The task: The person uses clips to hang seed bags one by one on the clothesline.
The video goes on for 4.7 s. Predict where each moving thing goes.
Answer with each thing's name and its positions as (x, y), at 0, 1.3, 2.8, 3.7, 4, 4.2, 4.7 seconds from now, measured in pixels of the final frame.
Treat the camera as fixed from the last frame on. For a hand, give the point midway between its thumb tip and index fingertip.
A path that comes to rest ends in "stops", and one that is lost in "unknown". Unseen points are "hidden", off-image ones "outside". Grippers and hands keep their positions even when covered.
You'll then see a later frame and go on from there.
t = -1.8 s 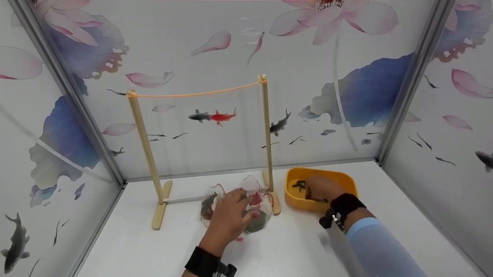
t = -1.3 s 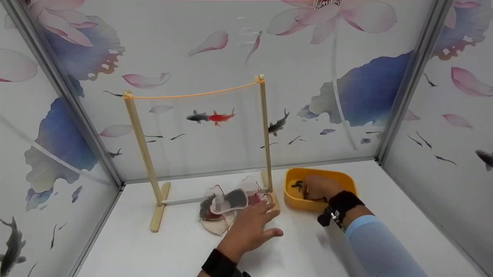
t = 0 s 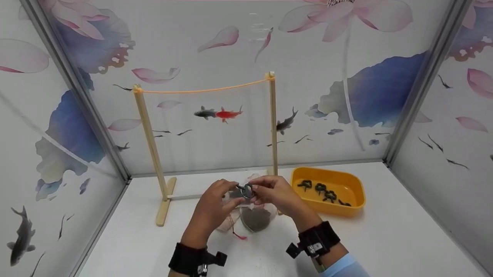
mesh bag of gray-green seeds: (256, 218) hidden (262, 112) (267, 122) (271, 128) (253, 133) (253, 133)
dark green clip: (245, 190) (232, 177) (260, 79) (269, 95) stops
left hand: (245, 192) (229, 177) (252, 81) (255, 92) (229, 138) (206, 174) (178, 217)

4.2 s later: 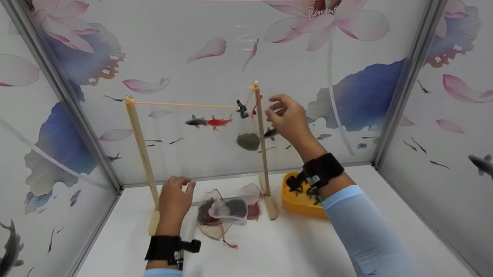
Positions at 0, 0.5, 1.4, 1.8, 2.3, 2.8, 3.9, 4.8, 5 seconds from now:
mesh bag of black seeds: (234, 209) (234, 209) (234, 209) (234, 209) (234, 209) (234, 209) (220, 209) (228, 155) (224, 151)
dark green clip: (318, 199) (318, 199) (320, 196) (311, 173) (259, 186) (241, 200) (212, 196) (205, 155) (206, 124)
left hand: (197, 182) (170, 226) (171, 229) (172, 223) (223, 193) (241, 204) (209, 197) (200, 158) (200, 125)
right hand: (272, 110) (315, 177) (324, 198) (315, 171) (269, 181) (249, 196) (231, 217) (230, 150) (230, 142)

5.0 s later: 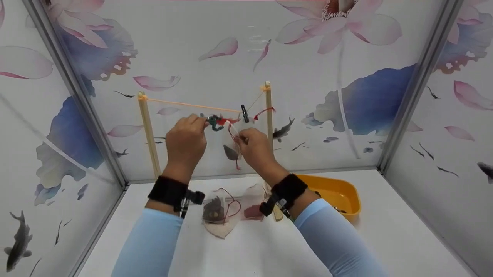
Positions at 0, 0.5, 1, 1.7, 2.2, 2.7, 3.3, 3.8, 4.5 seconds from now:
dark green clip: (215, 122) (222, 103) (230, 114) (232, 116) stops
dark green clip: (315, 196) (315, 196) (315, 196) (315, 196) (315, 196) (315, 196) (320, 201) (325, 203) (307, 174)
left hand: (211, 123) (219, 97) (229, 106) (232, 116) (208, 173) (178, 216) (177, 222) (176, 225) (191, 201)
right hand: (239, 141) (243, 135) (244, 132) (247, 136) (281, 151) (315, 190) (321, 201) (330, 204) (308, 174)

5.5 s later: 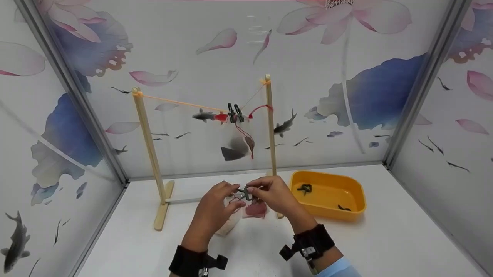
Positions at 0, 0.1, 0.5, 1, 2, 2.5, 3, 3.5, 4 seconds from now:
mesh bag of brown seeds: (215, 208) (215, 208) (215, 208) (215, 208) (241, 187) (271, 149) (265, 128) stops
dark green clip: (246, 193) (244, 193) (221, 187) (214, 187) (214, 180) (221, 112) (244, 89) (255, 87) (257, 91)
left hand: (246, 194) (244, 193) (220, 188) (211, 188) (210, 180) (217, 113) (243, 87) (254, 84) (259, 87)
right hand: (251, 188) (250, 189) (239, 193) (227, 197) (245, 175) (275, 135) (269, 110) (271, 102) (272, 106)

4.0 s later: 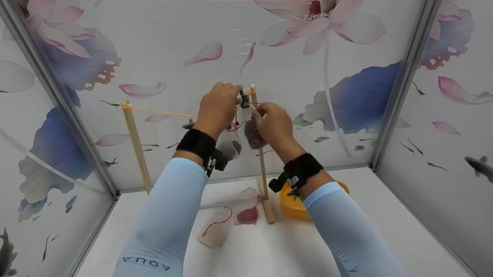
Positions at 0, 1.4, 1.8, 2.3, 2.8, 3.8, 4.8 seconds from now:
mesh bag of brown seeds: (253, 132) (245, 144) stops
dark green clip: (244, 100) (235, 115) stops
dark green clip: hidden hidden hidden hidden hidden (258, 189) (234, 199)
left hand: (245, 96) (178, 202) (166, 223) (167, 232) (168, 233) (221, 196) (244, 199)
right hand: (258, 114) (302, 163) (315, 187) (326, 205) (328, 206) (265, 180) (242, 198)

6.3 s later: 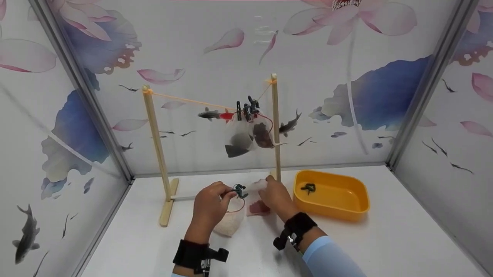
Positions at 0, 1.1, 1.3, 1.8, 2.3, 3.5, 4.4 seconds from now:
mesh bag of red seeds: (259, 205) (292, 143) (289, 133) (277, 132) (278, 135) (273, 136) (273, 136)
dark green clip: (240, 191) (234, 141) (239, 103) (254, 92) (259, 97) (257, 101) (257, 101)
left hand: (239, 194) (233, 144) (239, 106) (257, 91) (263, 97) (183, 208) (183, 216)
right hand: (266, 186) (296, 124) (293, 109) (280, 106) (280, 110) (312, 188) (313, 192)

